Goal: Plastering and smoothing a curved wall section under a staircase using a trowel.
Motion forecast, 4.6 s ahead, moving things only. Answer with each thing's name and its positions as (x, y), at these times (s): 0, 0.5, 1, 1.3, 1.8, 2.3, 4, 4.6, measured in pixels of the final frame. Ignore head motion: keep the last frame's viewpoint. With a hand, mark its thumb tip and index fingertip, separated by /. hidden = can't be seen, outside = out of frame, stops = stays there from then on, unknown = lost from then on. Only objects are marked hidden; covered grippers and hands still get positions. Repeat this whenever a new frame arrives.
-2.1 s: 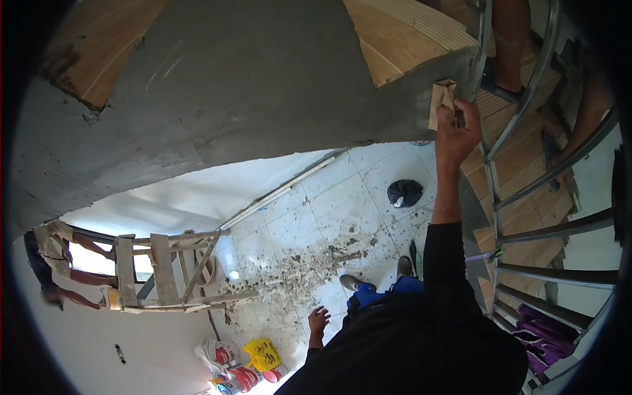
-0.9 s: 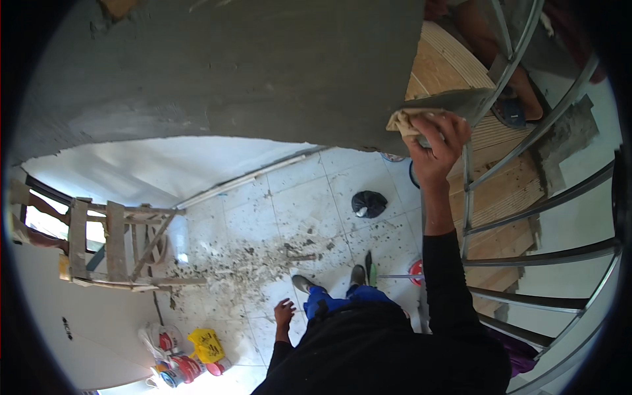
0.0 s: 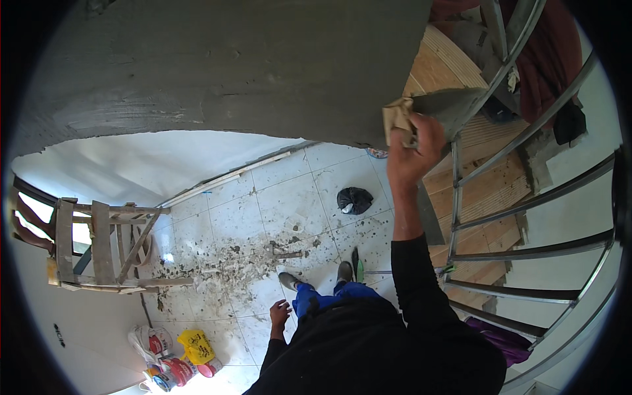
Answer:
folded brown paper smoothing pad: (398, 120) (406, 121) (385, 134) (391, 128) (438, 144) (383, 227) (383, 234) (385, 236)
left hand: (288, 303)/(287, 299) (287, 311)/(287, 309) (287, 308)/(287, 306) (285, 311)/(285, 308) (287, 291)/(284, 285) (364, 194)/(381, 154) (350, 211)/(350, 171) (356, 185)/(359, 143)
right hand: (398, 127)/(409, 120) (398, 126)/(413, 118) (383, 140)/(393, 133) (400, 130)/(411, 123) (444, 138)/(447, 138) (393, 221)/(387, 216) (385, 228)/(388, 225) (390, 229)/(392, 227)

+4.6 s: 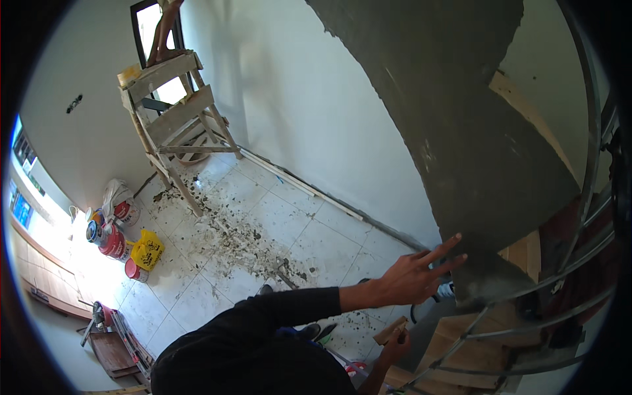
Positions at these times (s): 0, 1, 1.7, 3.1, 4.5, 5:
folded brown paper smoothing pad: (390, 331) (364, 290) outside outside outside outside
left hand: (435, 279)/(463, 257) outside (263, 213)/(261, 194) (207, 248)/(208, 249) (216, 262)/(215, 266) (214, 272)/(214, 269)
right hand: (398, 329)/(399, 330) (374, 288)/(373, 288) outside outside unknown

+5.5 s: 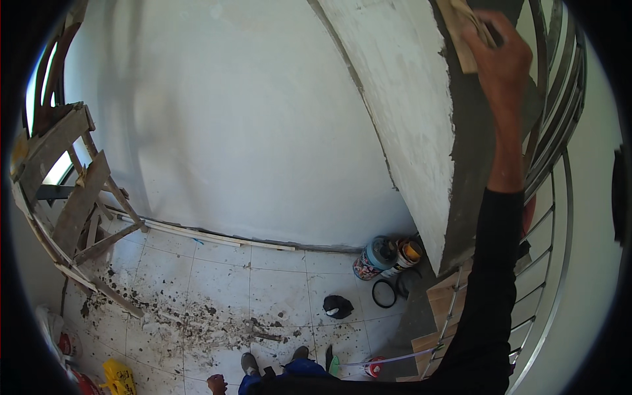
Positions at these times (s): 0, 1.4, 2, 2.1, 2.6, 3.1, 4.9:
folded brown paper smoothing pad: (462, 32) (458, 58) (457, 85) (471, 131) (461, 117) (464, 142) (461, 125)
left hand: (224, 374)/(223, 374) (220, 371)/(220, 370) (212, 359)/(215, 360) (214, 363)/(215, 363) (209, 359)/(210, 360) (207, 367)/(207, 367) (180, 313)/(178, 311)
right hand: (464, 22)/(472, 12) (469, 60)/(474, 46) (465, 89)/(471, 74) (477, 123)/(484, 117) (463, 117)/(471, 111) (469, 145)/(479, 141) (458, 140)/(473, 139)

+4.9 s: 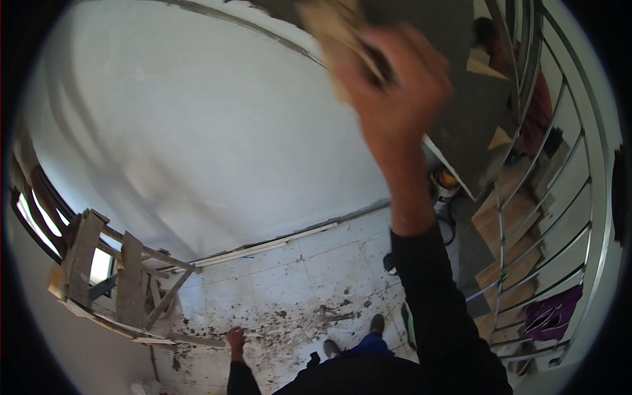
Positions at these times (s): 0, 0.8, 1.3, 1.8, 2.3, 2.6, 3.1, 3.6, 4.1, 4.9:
folded brown paper smoothing pad: (336, 41) (349, 62) (446, 199) (439, 126) (473, 194) (425, 140) (460, 188) (453, 160) (441, 129) (460, 150)
left hand: (245, 328)/(243, 327) (240, 331)/(239, 329) (247, 375)/(249, 376) (276, 342)/(273, 336) (298, 368)/(298, 366) (319, 331)/(315, 328) (324, 373)/(321, 373) (329, 351)/(325, 350) (312, 346)/(311, 344) (325, 348)/(323, 347)
right hand: (348, 60)/(365, 45) (356, 91)/(374, 81) (444, 198)/(451, 193) (435, 136)/(446, 130) (469, 194)/(474, 188) (434, 159)/(442, 150) (461, 194)/(466, 187) (454, 171)/(459, 162) (446, 146)/(454, 136) (463, 162)/(471, 154)

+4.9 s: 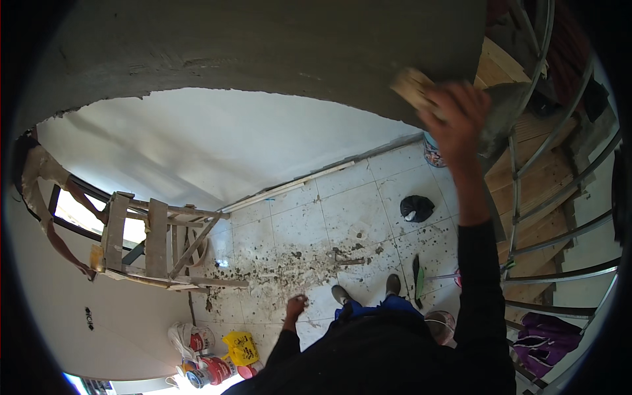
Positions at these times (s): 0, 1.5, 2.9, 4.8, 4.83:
folded brown paper smoothing pad: (417, 91) (469, 136) (392, 90) (446, 180) (451, 174)
left hand: (307, 296)/(308, 294) (296, 305)/(297, 304) (288, 292)/(289, 290) (348, 291)/(346, 287) (350, 293)/(347, 288)
right hand: (428, 109)/(434, 97) (470, 142)/(477, 134) (412, 115)/(422, 103) (453, 178)/(456, 178) (457, 172)/(461, 171)

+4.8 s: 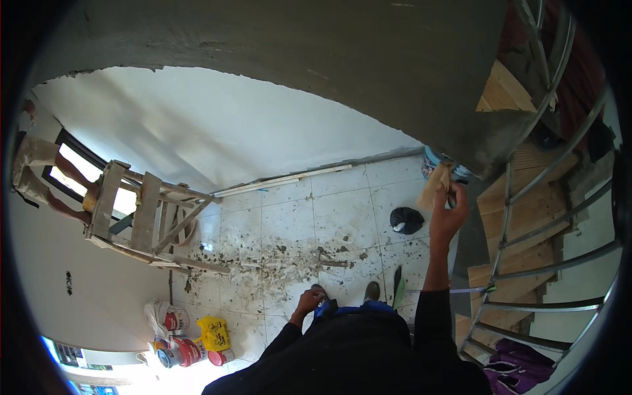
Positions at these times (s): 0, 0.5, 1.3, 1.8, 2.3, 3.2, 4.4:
folded brown paper smoothing pad: (436, 186) (448, 135) (433, 161) (391, 157) (414, 140) (437, 110) (359, 172)
left hand: (324, 294)/(322, 289) (310, 331)/(310, 328) (306, 315)/(308, 315) stops
right hand: (441, 185)/(446, 184) (454, 144)/(458, 135) (438, 161)/(442, 159) (392, 163)/(400, 162) (416, 146)/(423, 145) (435, 120)/(447, 117) (364, 176)/(370, 175)

